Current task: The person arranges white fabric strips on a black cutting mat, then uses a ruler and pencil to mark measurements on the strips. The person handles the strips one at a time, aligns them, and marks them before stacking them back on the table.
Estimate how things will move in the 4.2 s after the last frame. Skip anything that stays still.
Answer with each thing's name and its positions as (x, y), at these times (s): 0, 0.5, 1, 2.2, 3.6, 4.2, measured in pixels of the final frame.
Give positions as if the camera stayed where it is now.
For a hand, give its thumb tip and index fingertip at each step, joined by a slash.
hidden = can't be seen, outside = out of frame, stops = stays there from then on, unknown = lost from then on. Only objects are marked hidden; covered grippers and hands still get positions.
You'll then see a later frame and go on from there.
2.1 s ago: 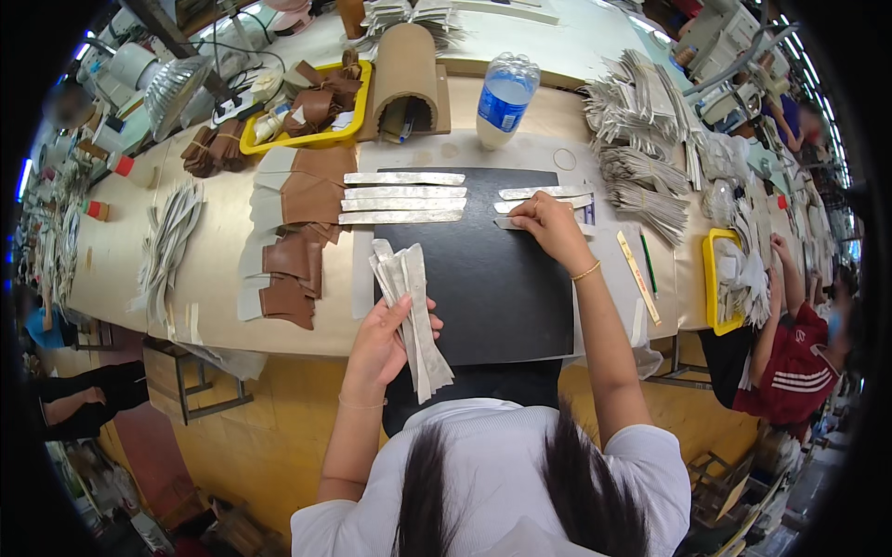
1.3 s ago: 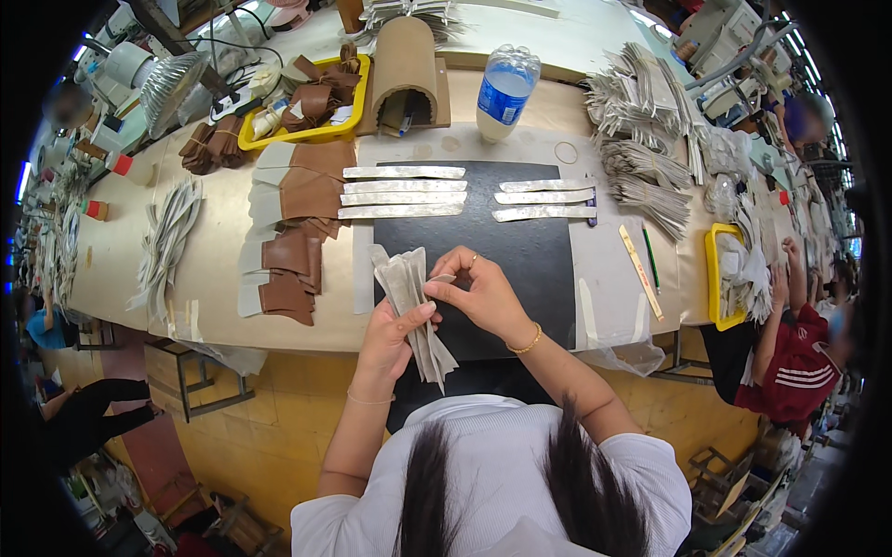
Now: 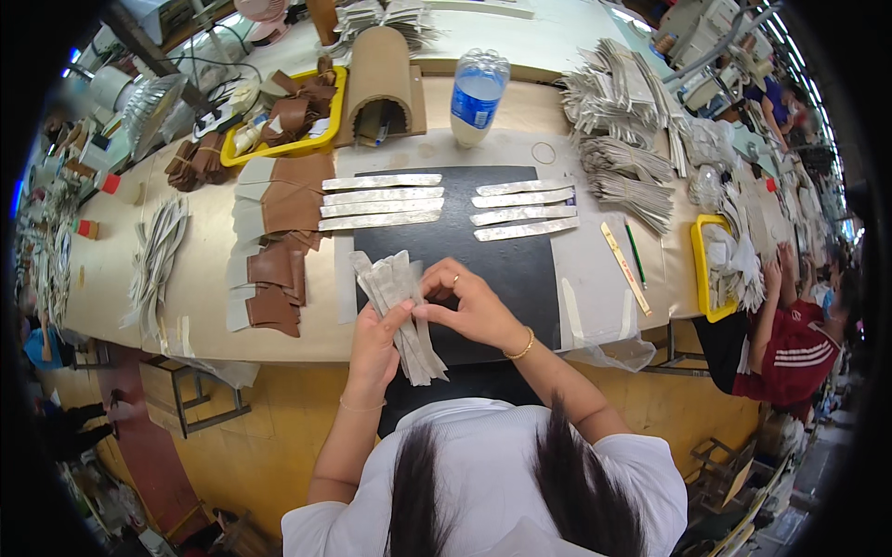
bundle of white fabric strips: (401, 312) (412, 315) (417, 316) (405, 320) (420, 316) (426, 317)
white fabric strip: hidden (522, 258) (534, 234) stops
white fabric strip: hidden hidden (435, 298) (530, 263) (534, 247) (534, 245)
left hand: (406, 298)/(407, 286) (394, 288)/(421, 288) (424, 300)/(431, 295) (410, 298)/(414, 298) (430, 302)/(429, 296) (433, 302)/(433, 295)
right hand: (420, 311)/(423, 297) (512, 258)/(513, 251) (435, 304)/(442, 301) (513, 274)/(521, 270) (505, 262)/(507, 253) (501, 261)/(504, 252)

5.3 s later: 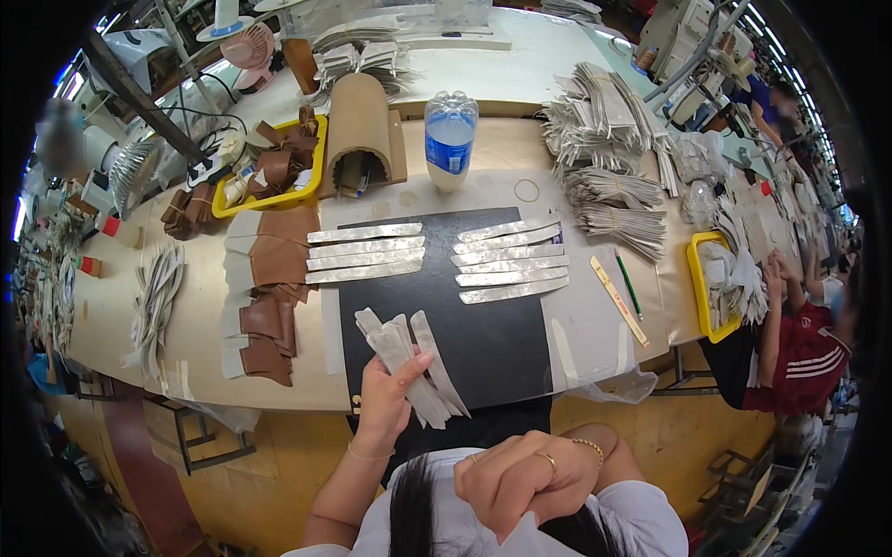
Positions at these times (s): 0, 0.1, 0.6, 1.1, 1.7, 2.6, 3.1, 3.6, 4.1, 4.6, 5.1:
bundle of white fabric strips: (408, 366) (413, 364) (424, 368) (429, 367) (423, 370) (419, 372) (426, 372) (432, 371) (433, 372) (391, 370) (325, 376)
white fabric strip: (438, 362) (441, 360) (449, 357) (513, 307) (516, 299) stops
white fabric strip: hidden hidden hidden hidden hidden (488, 350) (519, 315) stops
left hand: (425, 355)/(416, 341) (428, 353)/(420, 340) (433, 353)/(432, 340) (409, 337)/(440, 334) (418, 348)/(431, 337) (415, 349)/(423, 340) (401, 337)/(434, 335) (410, 337)/(442, 334) (418, 345)/(441, 341) (381, 348)/(399, 340) (288, 345)/(306, 332)
right hand: (530, 524)/(497, 536) (530, 520)/(497, 533) (454, 364)/(461, 322) (510, 304)/(514, 302) (510, 297)/(517, 295) (486, 334)/(481, 336) (499, 316)/(506, 313) (497, 312)/(507, 306) (442, 361)/(443, 346) (414, 375)/(416, 367) (442, 312)/(452, 307)

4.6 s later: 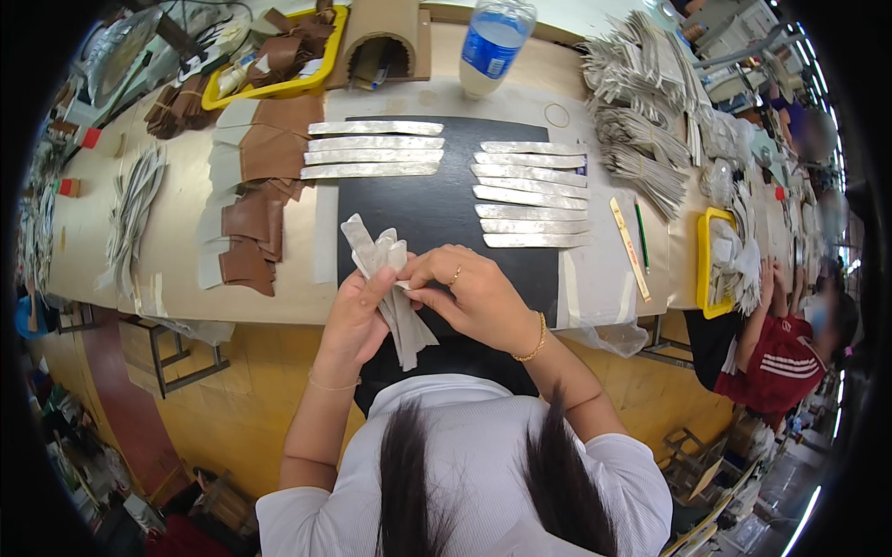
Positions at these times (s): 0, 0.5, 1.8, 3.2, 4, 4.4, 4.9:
bundle of white fabric strips: (390, 288) (311, 291) (353, 289) (318, 291) (351, 293) stops
white fabric strip: (404, 285) (396, 278) (368, 183) stops
white fabric strip: hidden hidden (372, 262) (365, 199) stops
white fabric strip: hidden hidden hidden hidden (368, 301) (386, 288) (556, 268)
left hand: (383, 262)/(401, 254) (273, 254)/(294, 239) (379, 282)/(378, 259) (330, 269)/(324, 262) (351, 267)/(365, 264) (339, 266)/(357, 265) (347, 262)/(359, 266)
right hand: (417, 296)/(422, 286) (463, 227)/(475, 222) (367, 274)/(375, 251) (422, 193)/(432, 198) (382, 271)/(377, 244) (399, 255)/(385, 244) (528, 262)/(530, 246)

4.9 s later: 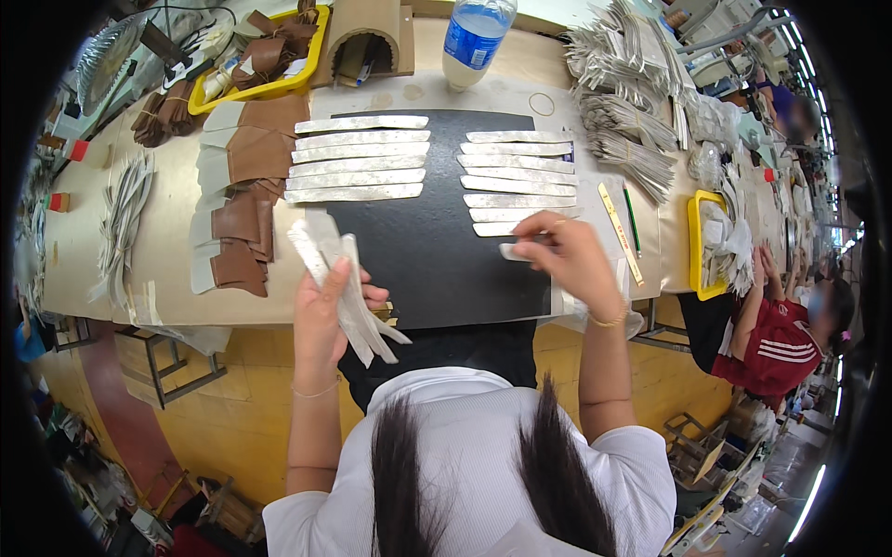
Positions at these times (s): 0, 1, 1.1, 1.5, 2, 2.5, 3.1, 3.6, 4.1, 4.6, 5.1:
bundle of white fabric strips: (344, 290) (405, 294) (406, 296) (413, 295) (224, 294) (259, 301) (326, 300) (314, 298) (247, 314) (309, 296) (311, 308)
white fabric strip: (546, 255) (529, 241) stops
white fabric strip: hidden hidden hidden (422, 317) (429, 281) (362, 213) (355, 206) stops
white fabric strip: hidden hidden hidden hidden hidden (263, 283) (341, 279) (365, 269) (352, 228) (352, 221) (352, 221)
white fabric strip: hidden hidden hidden hidden hidden hidden hidden hidden hidden (324, 284) (363, 286)
left hand: (337, 258)/(349, 262) (417, 274)/(420, 274) (420, 276)/(422, 276) (421, 277)/(430, 286) (194, 267)/(219, 248) (242, 273)/(266, 259) (317, 270)/(339, 252) (304, 270)/(313, 272) (222, 274)/(236, 258) (310, 268)/(319, 253) (330, 283)/(343, 282)
right hand: (519, 250)/(519, 234) (533, 258)/(541, 257) (534, 254)/(540, 252) (454, 294)/(454, 282) (487, 257)/(487, 254) (420, 212)/(423, 214) (400, 200)/(408, 184) (387, 245)/(382, 234) (410, 219)/(408, 219) (406, 202)/(417, 202) (399, 245)/(404, 235)

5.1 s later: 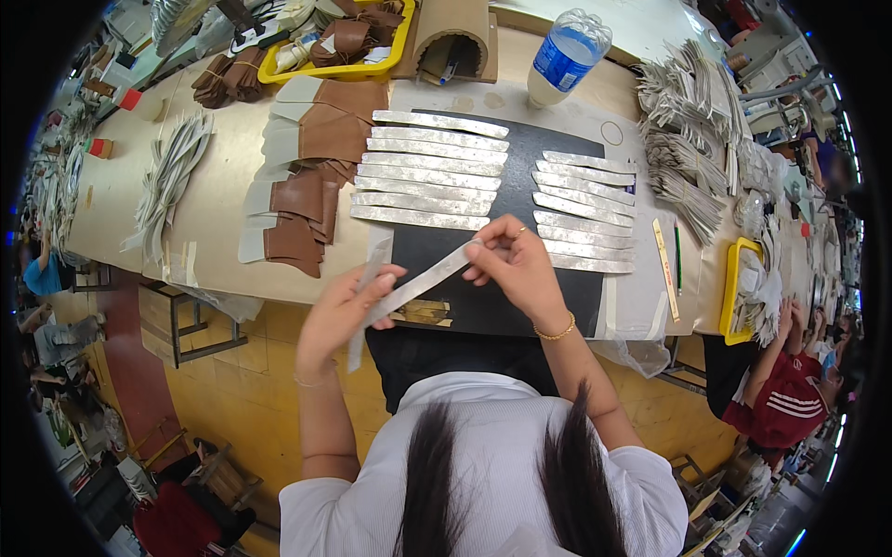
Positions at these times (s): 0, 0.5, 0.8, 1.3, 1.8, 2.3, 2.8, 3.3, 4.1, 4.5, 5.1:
bundle of white fabric strips: (367, 297) (315, 280) (374, 291) (401, 307) hidden hidden hidden hidden hidden hidden hidden
white fabric strip: (421, 283) (414, 232) stops
white fabric strip: hidden hidden hidden (415, 279) (416, 255) stops
white fabric strip: hidden hidden hidden hidden (295, 289) (374, 300) (436, 281) (560, 274) (564, 267) stops
green pencil: (679, 256) (679, 256) (679, 256) (679, 256) (679, 256) (679, 256) (679, 256) (679, 256) (674, 252) (674, 256) (693, 286)
left hand: (391, 275)/(401, 275) (289, 234)/(336, 233) (355, 246)/(400, 252) (406, 263)/(420, 269) (278, 247)/(294, 245) (364, 255)/(393, 254) (444, 270)/(448, 256) (530, 316)/(546, 275) (546, 302)/(553, 256) stops
right hand: (466, 248)/(470, 240) (473, 236)/(478, 238) (469, 233)/(480, 230) (437, 279)/(441, 262) (481, 253)/(484, 253) (465, 244)/(476, 241) (485, 315)/(477, 296) (585, 272)/(596, 274) (658, 231)/(665, 232) (656, 231)/(663, 233) (687, 247)/(680, 247)

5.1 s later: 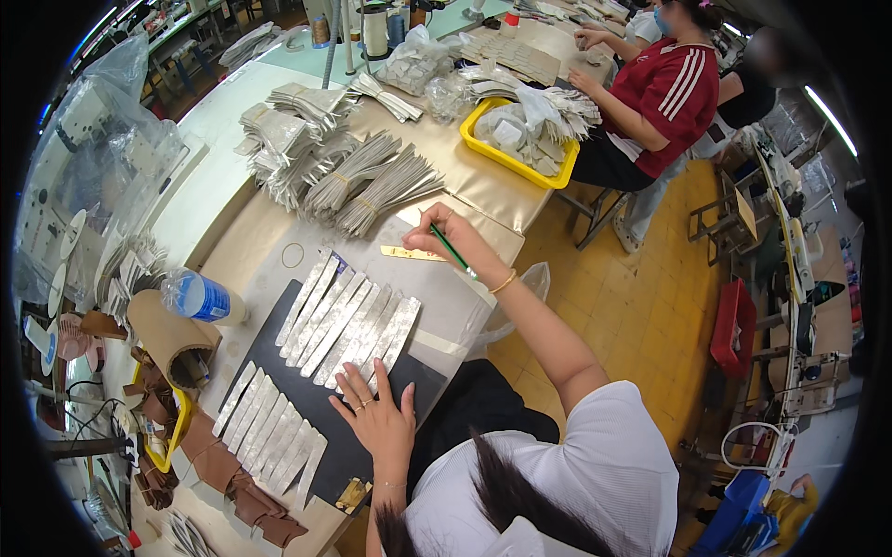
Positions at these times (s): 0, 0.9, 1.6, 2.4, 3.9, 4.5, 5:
yellow ruler: (422, 255) (437, 265) (397, 353) stops
green pencil: (449, 246) (423, 268) (383, 381) (393, 365) stops
left hand: (408, 386)/(375, 362) (411, 385)/(367, 361) (381, 413)/(352, 406) (379, 399)/(353, 386) (379, 401)/(349, 384) (378, 401)/(355, 386) (373, 405)/(367, 393)
right hand: (415, 229)/(415, 234) (418, 260)/(409, 251) (380, 386)/(386, 371) (397, 368)/(386, 360) (403, 359)/(389, 358) (400, 363)/(388, 356) (394, 371)/(385, 361)

